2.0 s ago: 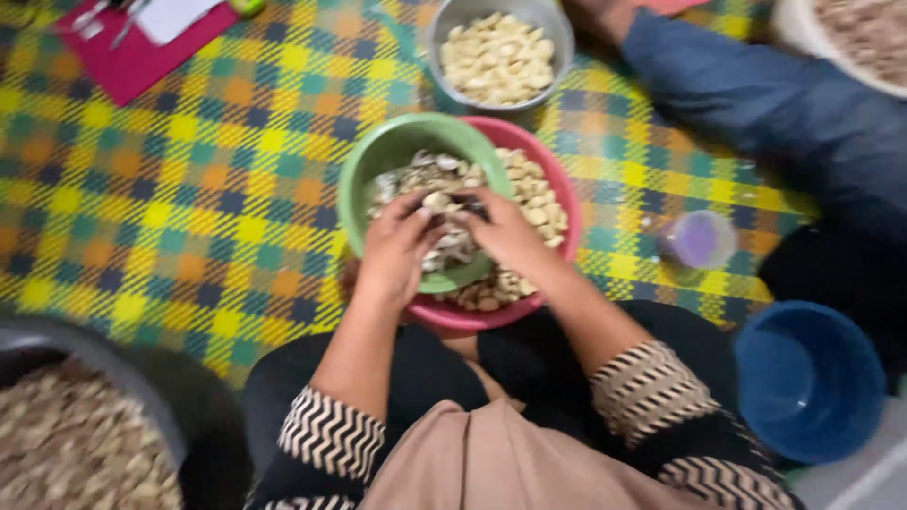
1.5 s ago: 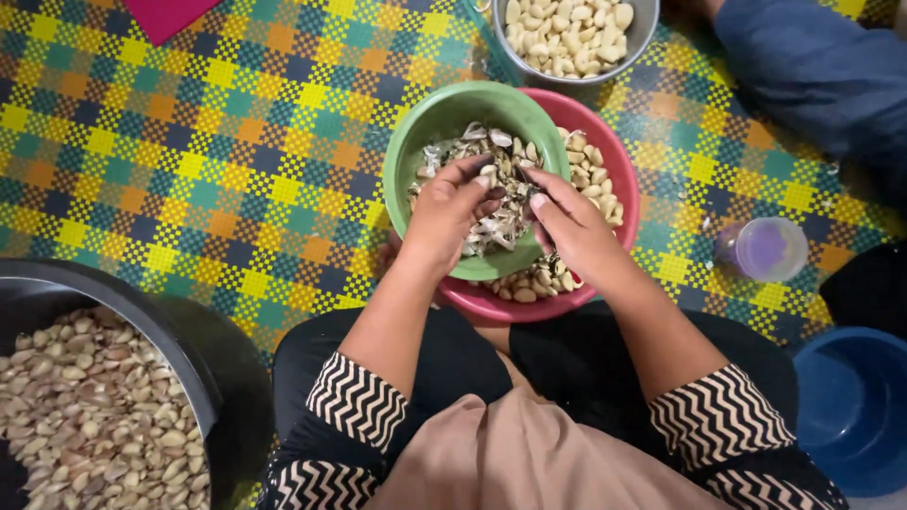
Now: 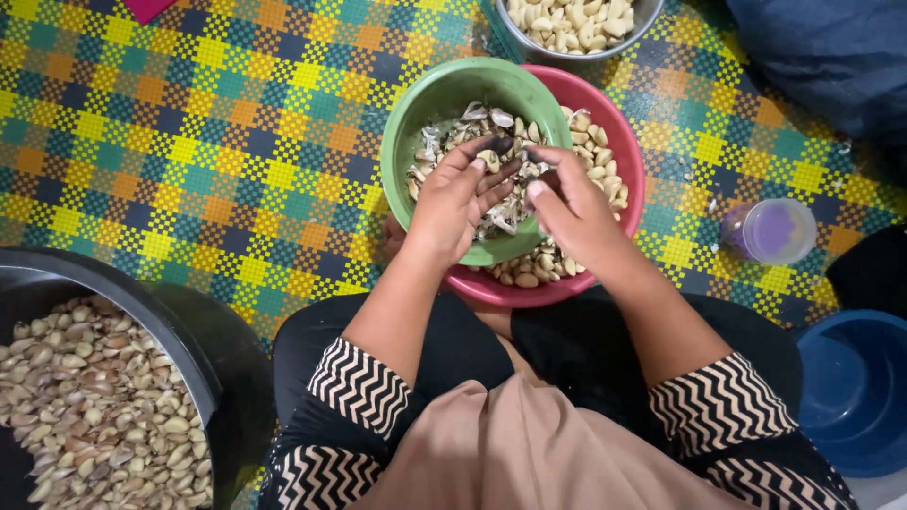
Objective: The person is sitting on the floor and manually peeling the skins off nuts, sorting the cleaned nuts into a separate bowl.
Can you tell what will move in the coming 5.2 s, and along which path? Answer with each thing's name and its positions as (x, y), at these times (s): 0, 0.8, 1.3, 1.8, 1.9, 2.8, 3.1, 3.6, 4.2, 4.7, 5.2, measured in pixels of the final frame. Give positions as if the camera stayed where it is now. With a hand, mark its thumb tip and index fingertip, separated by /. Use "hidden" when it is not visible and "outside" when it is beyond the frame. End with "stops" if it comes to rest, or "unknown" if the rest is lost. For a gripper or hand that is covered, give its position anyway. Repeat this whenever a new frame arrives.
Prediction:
small dark-handled peeling knife: (546, 178) (534, 176) (523, 187) (553, 179) (556, 173) (549, 171) (626, 145) (564, 162) (523, 166) (532, 159) (550, 171)
cashew nut: (488, 162) (445, 141) (479, 157) (515, 175) (512, 169) (521, 178) hidden hidden hidden hidden hidden
cashew nut: hidden hidden hidden hidden hidden hidden hidden hidden hidden (486, 156) (518, 164)
left hand: (477, 163)/(491, 138) (440, 145)/(438, 118) (497, 171)/(502, 142) (508, 176)/(510, 147) (504, 175)/(508, 145) (512, 193)/(518, 148) (461, 155)/(464, 127) (475, 156)/(477, 153) (458, 162)/(462, 155) (481, 168)/(480, 141) (510, 177)/(510, 150)
right hand: (537, 187)/(528, 152) (523, 188)/(523, 170) (509, 203)/(510, 158) (527, 183)/(531, 140) (532, 177)/(538, 136) (524, 178)/(535, 135) (611, 163)/(621, 118) (562, 174)/(559, 132) (531, 195)/(526, 152) (538, 171)/(528, 143) (528, 180)/(528, 155)

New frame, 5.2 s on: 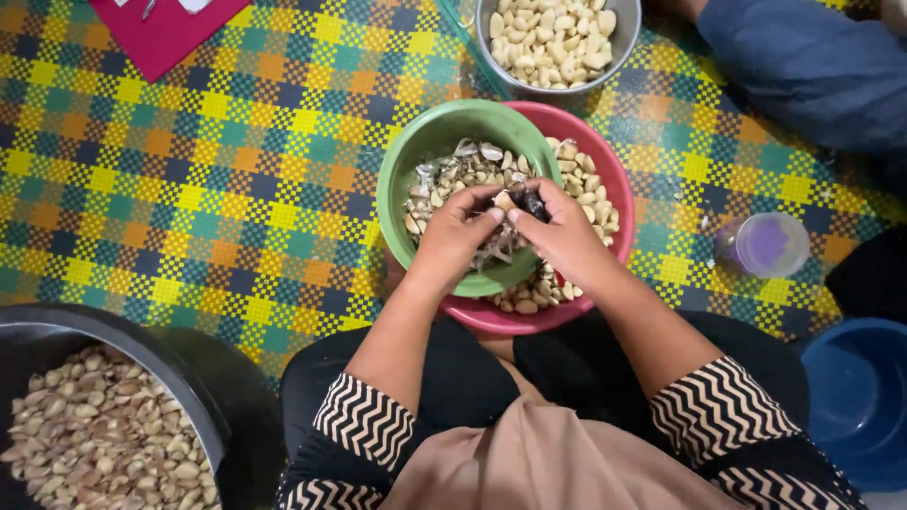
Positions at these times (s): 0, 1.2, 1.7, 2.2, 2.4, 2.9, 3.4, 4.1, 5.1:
small dark-handled peeling knife: (534, 205) (537, 230) (518, 203) (511, 203) (509, 200) (510, 200) (492, 201) (533, 179) (515, 203)
cashew nut: (503, 201) (494, 179) (490, 189) (493, 191) (491, 190) (489, 191) (483, 193) (475, 195) (488, 190)
left hand: (497, 214)/(495, 188) (490, 200)/(493, 167) (484, 200)/(493, 169) (487, 206)/(498, 177) (485, 208)/(494, 177) (482, 206)/(492, 173) (471, 194)/(480, 175) (465, 198)/(475, 171) (492, 207)/(482, 169)
right hand: (514, 215)/(512, 192) (537, 192)/(516, 193) (511, 212)/(500, 176) (511, 215)/(504, 187) (511, 212)/(499, 188) (516, 201)/(501, 184) (507, 215)/(492, 193) (546, 177)/(531, 155) (504, 207)/(499, 177)

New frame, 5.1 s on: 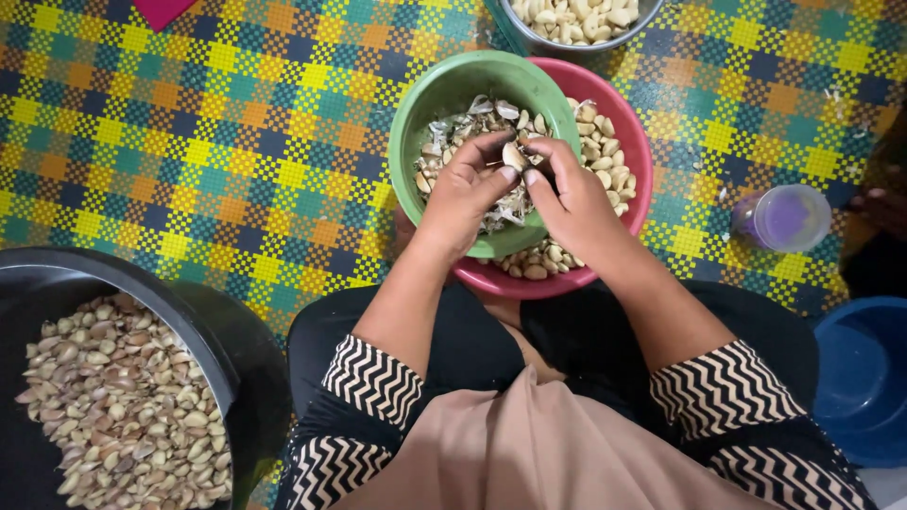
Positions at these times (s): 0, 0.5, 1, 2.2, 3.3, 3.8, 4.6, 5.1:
small dark-handled peeling knife: (541, 170) (542, 159) (544, 167) (541, 167) (552, 173) (610, 167) (545, 167) (542, 169)
cashew nut: (512, 156) (505, 150) (482, 152) (511, 155) (523, 174) (575, 115) hidden hidden
left hand: (515, 175)/(506, 132) (510, 169)/(502, 136) (473, 161)/(482, 128) (506, 172)/(510, 139) (509, 181)/(515, 154) (455, 140)/(466, 116) (474, 147)/(478, 140) (477, 148)/(483, 122)
right hand: (530, 174)/(526, 141) (541, 164)/(528, 148) (537, 172)/(529, 159) (535, 173)/(524, 148) (527, 186)/(532, 149) (597, 120)/(598, 107) (533, 173)/(532, 145) (530, 180)/(530, 152)

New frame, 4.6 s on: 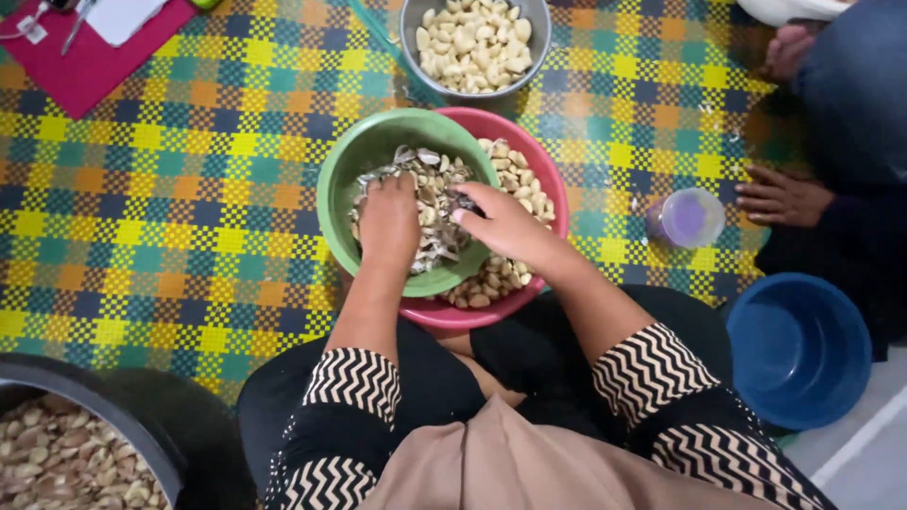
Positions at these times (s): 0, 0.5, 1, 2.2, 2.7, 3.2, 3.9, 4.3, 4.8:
small dark-handled peeling knife: (469, 207) (465, 209) (456, 185) (441, 198) (451, 201) (489, 179) (474, 191) (480, 185) (472, 187)
cashew nut: hidden hidden (401, 199) (418, 194) (411, 192) (467, 196) hidden hidden hidden
left hand: (403, 197)/(406, 190) (405, 198)/(407, 174) (399, 211)/(389, 181) (411, 196)/(411, 183) (413, 202)/(401, 177) (405, 198)/(398, 170) (425, 214)/(427, 203) (419, 194)/(423, 163) (434, 196)/(420, 159)
right hand: (458, 213)/(455, 189) (456, 220)/(453, 196) (463, 197)/(448, 171) (447, 209)/(430, 182) (454, 206)/(441, 193) (474, 198)/(474, 164) (482, 203)/(471, 182) (485, 193)/(473, 177) (476, 198)/(462, 176)

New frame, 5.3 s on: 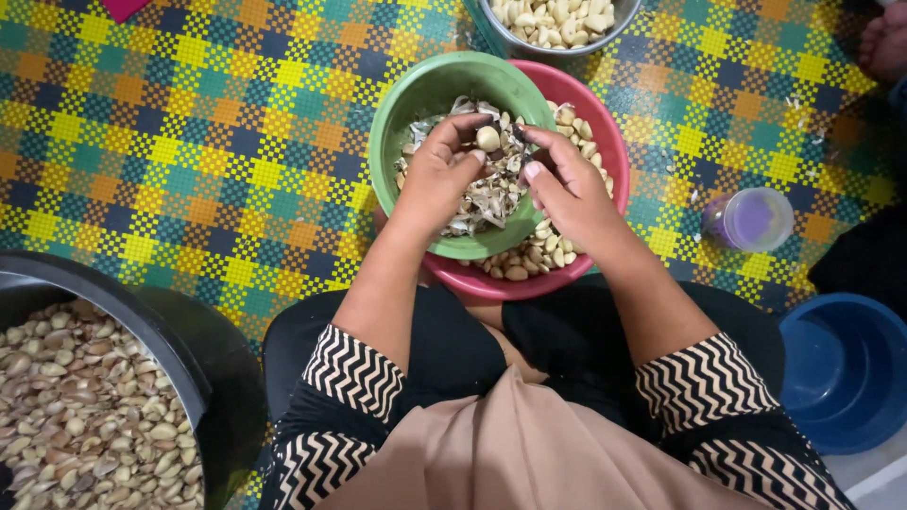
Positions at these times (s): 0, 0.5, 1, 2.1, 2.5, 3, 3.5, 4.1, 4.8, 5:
green plastic bowl: (462, 156) (462, 156) (462, 156) (462, 156) (462, 156) (466, 148) (489, 157) (470, 156) (462, 160) (462, 160)
small dark-handled peeling knife: (533, 150) (537, 146) (529, 172) (597, 164) (571, 141) (569, 115) (591, 127) (561, 147) (531, 155) (506, 164)
cashew nut: (488, 139) (479, 134) (505, 162) (560, 112) hidden hidden hidden hidden hidden hidden
left hand: (481, 155)/(486, 115) (467, 134)/(477, 122) (502, 163)/(505, 171) (450, 180)/(456, 162) (405, 143)/(406, 101) (365, 154)/(365, 118) (388, 168)/(384, 129) (401, 139)/(402, 103) (458, 157)/(454, 127) (475, 158)/(464, 126)
right hand: (536, 168)/(527, 135) (539, 160)/(534, 130) (510, 185)/(518, 154) (585, 125)/(583, 101) (564, 151)/(567, 138) (549, 128)/(549, 96) (575, 129)/(576, 126) (547, 154)/(557, 129) (542, 157)/(526, 120) (507, 178)/(497, 137)

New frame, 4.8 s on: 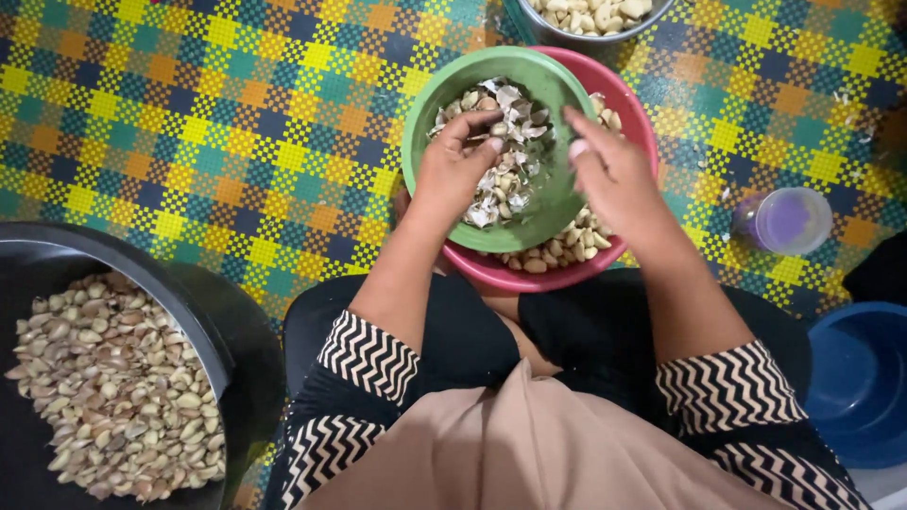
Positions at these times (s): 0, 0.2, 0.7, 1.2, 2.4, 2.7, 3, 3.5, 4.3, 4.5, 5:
small dark-handled peeling knife: (574, 146) (549, 154) (545, 152) (549, 151) (554, 143) (550, 142) (544, 151) (544, 157) (563, 151) (559, 160) (638, 143)
cashew nut: hidden (510, 131) (516, 142) (521, 142) (512, 131) (509, 129) (512, 134) (521, 149) (509, 145) (523, 161) hidden
left hand: (496, 145)/(493, 114) (514, 147)/(505, 114) (524, 153)/(523, 128) (529, 156)/(525, 136) (505, 141)/(506, 108) (502, 138)/(501, 107) (517, 157)/(510, 112) (525, 174)/(522, 126) (496, 149)/(506, 113) (511, 161)/(514, 115) (498, 182)/(497, 179)
right hand: (586, 148)/(570, 109) (548, 169)/(540, 126) (540, 170)/(540, 127) (544, 164)/(540, 132) (562, 153)/(550, 127) (558, 159)/(545, 130) (545, 168)/(538, 122) (540, 174)/(536, 137) (558, 152)/(551, 136) (533, 172)/(542, 138) (624, 160)/(630, 118)

